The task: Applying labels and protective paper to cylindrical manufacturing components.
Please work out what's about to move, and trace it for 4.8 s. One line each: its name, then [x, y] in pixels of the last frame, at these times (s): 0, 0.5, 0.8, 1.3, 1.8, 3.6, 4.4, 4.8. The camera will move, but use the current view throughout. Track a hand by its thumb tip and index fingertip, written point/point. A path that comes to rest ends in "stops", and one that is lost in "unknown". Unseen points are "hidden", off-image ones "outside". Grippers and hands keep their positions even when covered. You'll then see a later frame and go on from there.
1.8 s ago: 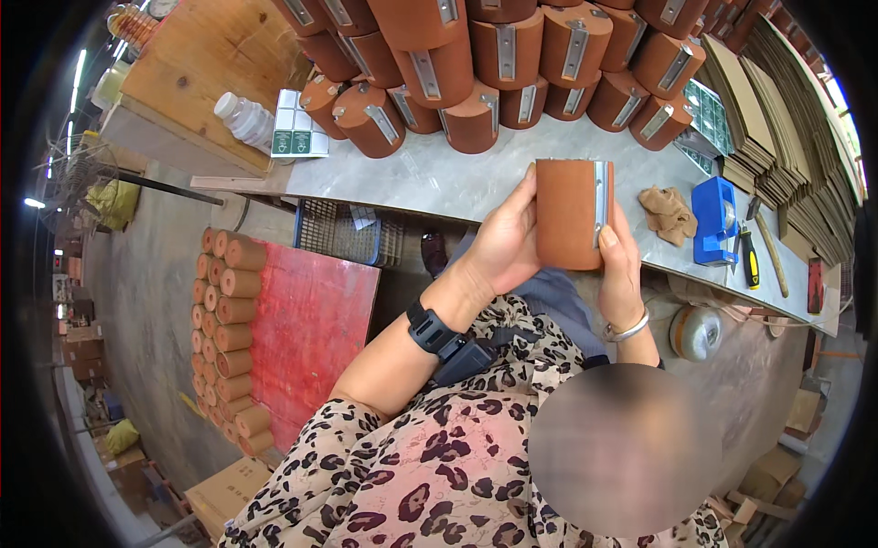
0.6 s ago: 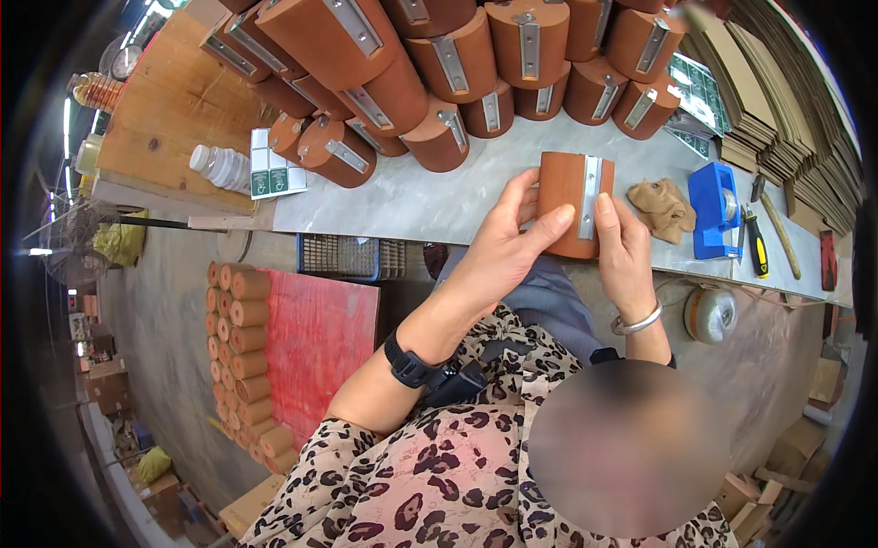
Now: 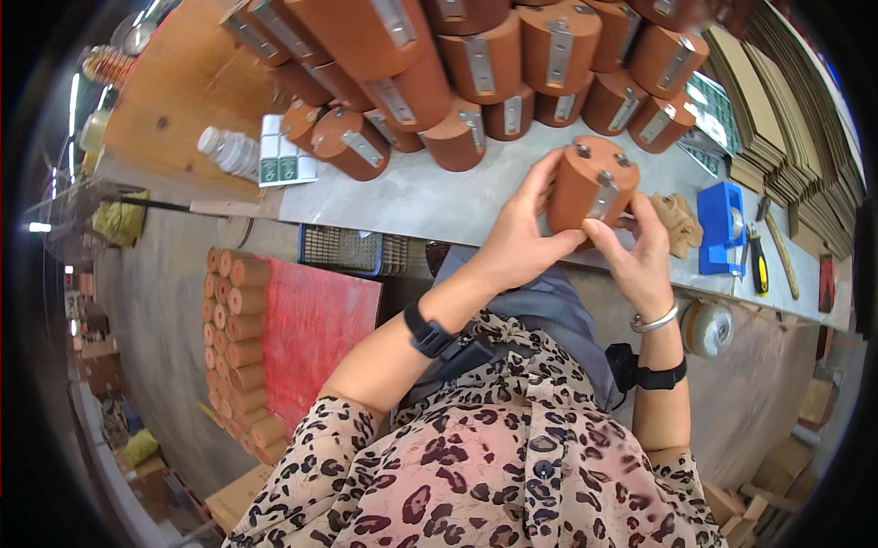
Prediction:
white sheet of green labels: [284, 152] [284, 152] [286, 153] [401, 248] [435, 252] [293, 142] [282, 151] [282, 151]
green label sticker: [287, 169] [287, 169] [293, 167] [407, 281] [438, 275] [509, 284] [478, 242] [477, 243]
left hand: [586, 231]/[561, 147] [383, 187]/[363, 180] [296, 168]/[297, 172] [428, 284]/[435, 254] [443, 266]/[453, 249] [290, 169]/[281, 143] [495, 237]/[494, 249] [489, 237]/[494, 256]
right hand: [590, 224]/[606, 191] [630, 222]/[642, 185] [653, 246]/[661, 213] [487, 261]/[496, 241] [502, 257]/[510, 244] [549, 279]/[553, 282] [505, 240]/[508, 237] [504, 262]/[511, 249]

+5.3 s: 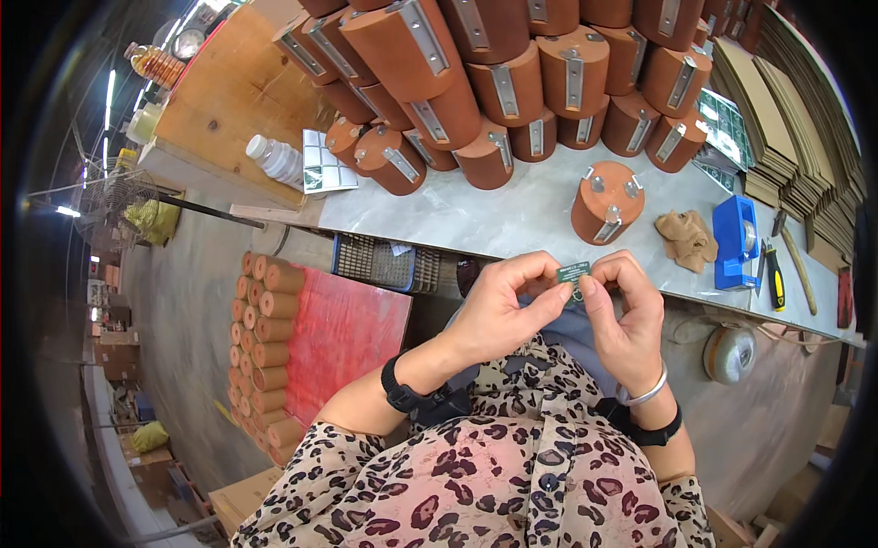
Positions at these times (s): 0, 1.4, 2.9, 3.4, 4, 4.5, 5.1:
terracotta cylinder with metal strips: [606, 203] [588, 248] [513, 230] [512, 236] [518, 232] [562, 292] [559, 253]
green label sticker: [573, 281] [612, 248] [499, 225] [501, 232] [508, 228] [551, 307] hidden
brown cardboard wrapping strip: hidden hidden [806, 124] [794, 109] [799, 111] [653, 237] [597, 256]
left hand: [565, 291]/[557, 292] [586, 220]/[602, 210] [498, 227]/[527, 213] [500, 231]/[520, 220] [506, 226]/[530, 218] [540, 301]/[584, 258] [569, 271]/[559, 215]
right hand: [583, 282]/[593, 283] [623, 241]/[619, 259] [815, 197]/[831, 188] [793, 148]/[816, 157] [795, 145]/[820, 160] [640, 348]/[688, 328] [629, 336]/[617, 298]

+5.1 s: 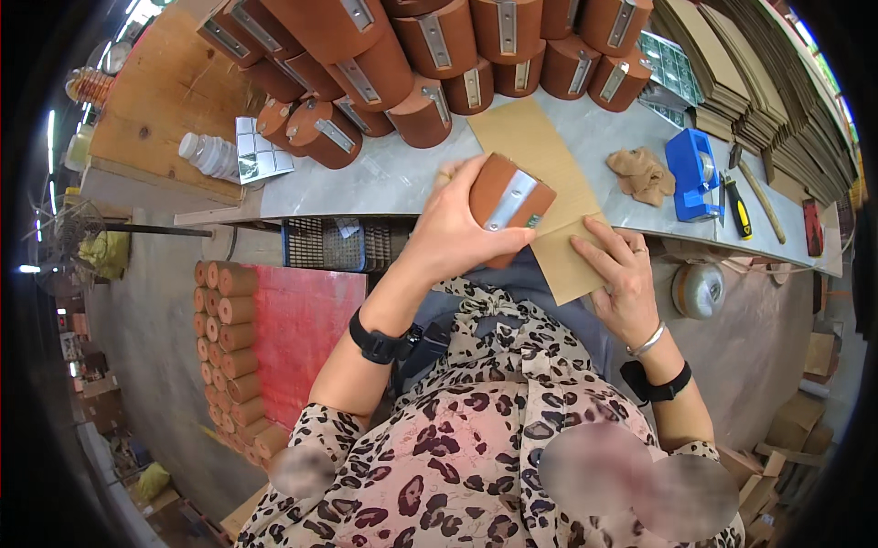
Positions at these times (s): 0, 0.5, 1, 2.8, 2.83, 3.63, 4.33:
terracotta cylinder with metal strips: [510, 201] [551, 172] [562, 176] [548, 172] [548, 173] [543, 188] [543, 202]
brown cardboard wrapping strip: [551, 199] [551, 231] [550, 233] [535, 166] [535, 166] [534, 179] [522, 195]
left hand: [524, 218]/[506, 164] [551, 211]/[534, 142] [559, 211]/[546, 151] [530, 160]/[516, 144] [527, 159]/[516, 144] [521, 166]/[525, 164] [523, 169]/[515, 160]
right hand: [597, 279]/[579, 241] [591, 277]/[573, 241] [589, 278]/[573, 241] [550, 157]/[561, 141] [550, 155]/[562, 141] [560, 148]/[563, 139] [546, 242]/[540, 179]

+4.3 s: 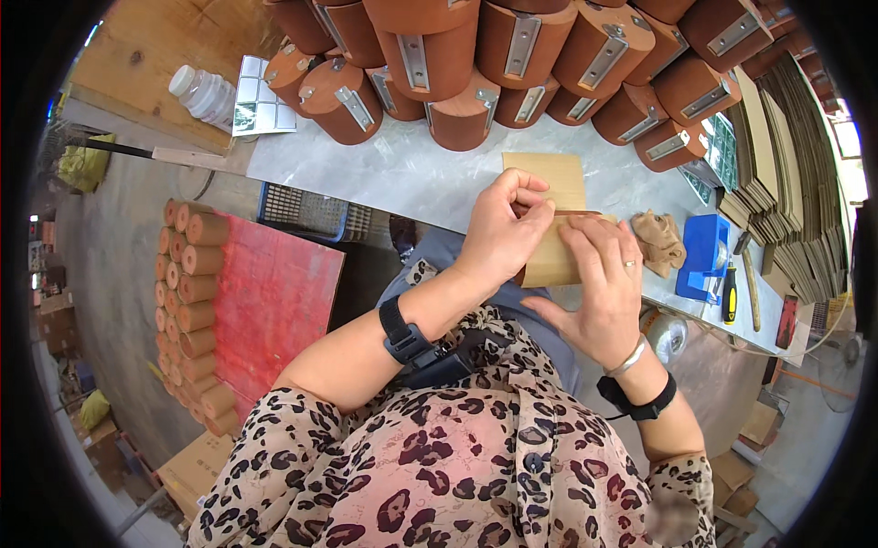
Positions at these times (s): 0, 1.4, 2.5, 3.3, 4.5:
terracotta cylinder with metal strips: [562, 247] [599, 211] [584, 241] [722, 233] [717, 235]
brown cardboard wrapping strip: [551, 244] [575, 246] [583, 250] [722, 233] [717, 235]
left hand: [551, 204]/[544, 190] [590, 263]/[578, 174] [571, 248]/[603, 254] [730, 246]/[722, 222] [726, 246]/[718, 231]
right hand: [552, 287]/[572, 229] [562, 258]/[603, 181] [602, 276]/[593, 230] [710, 276]/[704, 274] [683, 300]/[675, 309]

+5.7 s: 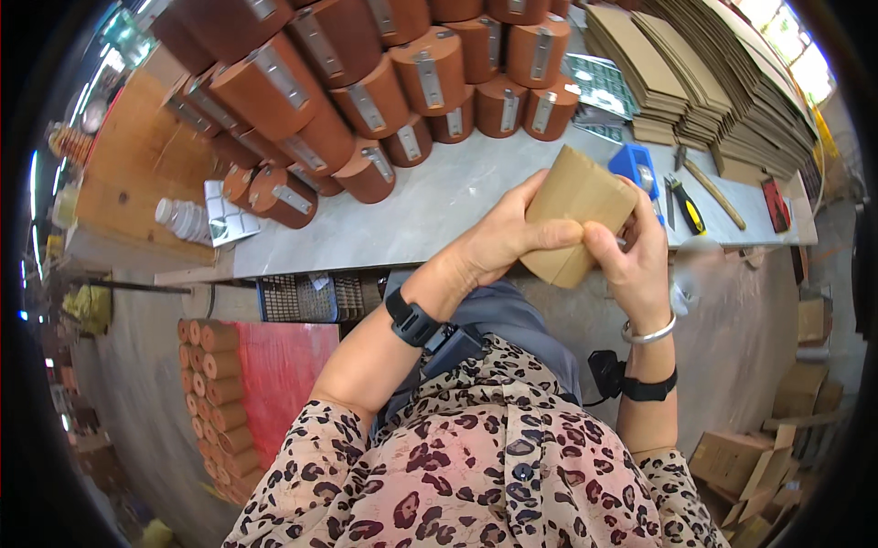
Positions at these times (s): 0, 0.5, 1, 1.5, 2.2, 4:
terracotta cylinder with metal strips: [579, 216] [422, 257] [413, 266] [320, 331] [278, 461] hidden
terracotta cylinder with metal strips: [283, 197] [283, 197] [283, 197] [283, 197] [283, 197] [372, 244]
brown cardboard wrapping strip: [579, 216] [422, 257] [413, 266] [318, 329] [284, 461] hidden
crumpled tan cloth: [582, 201] [582, 201] [582, 201] [582, 201] hidden [564, 195]
left hand: [578, 232]/[584, 181] [373, 268]/[425, 209] [388, 282]/[406, 225] [292, 345]/[322, 317] [268, 477]/[271, 459] [399, 272]/[354, 224]
right hand: [579, 227]/[612, 179] [433, 275]/[453, 187] [425, 265]/[430, 212] [393, 262]/[379, 226] [438, 184]/[430, 162] [585, 210]/[577, 190]

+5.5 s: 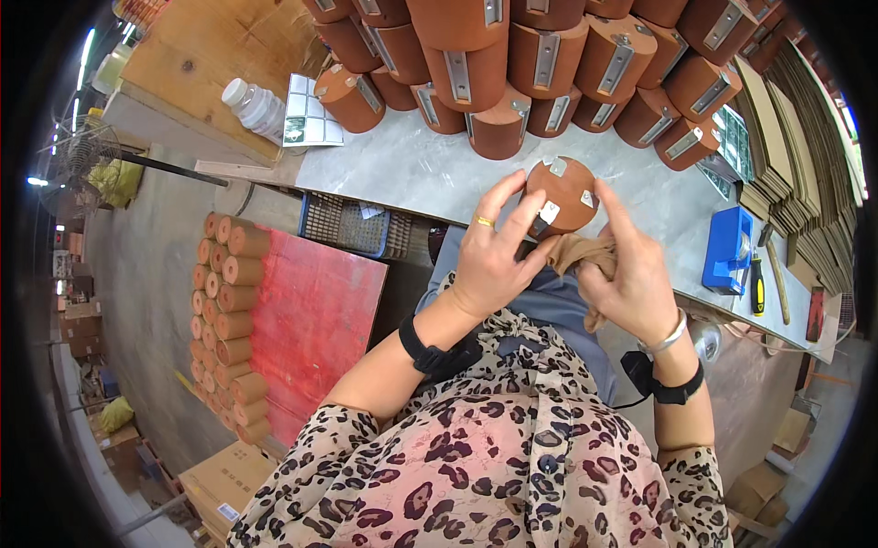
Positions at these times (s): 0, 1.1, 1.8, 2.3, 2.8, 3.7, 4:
terracotta cylinder with metal strips: [560, 197] [576, 202] [599, 203] [610, 210] [611, 206] [585, 236] [570, 195]
crumpled tan cloth: [582, 263] [553, 290] [555, 287] [556, 285] [557, 286] [610, 201] [555, 295]
left hand: [555, 240]/[540, 183] [563, 226]/[562, 151] [576, 239]/[590, 161] [569, 236]/[607, 183] [577, 240]/[590, 164] [555, 158]/[588, 169] [527, 135]/[574, 166]
right hand: [601, 264]/[606, 180] [559, 304]/[576, 211] [557, 302]/[569, 213] [554, 302]/[565, 218] [556, 302]/[569, 219] [592, 215]/[599, 189] [571, 302]/[566, 281]

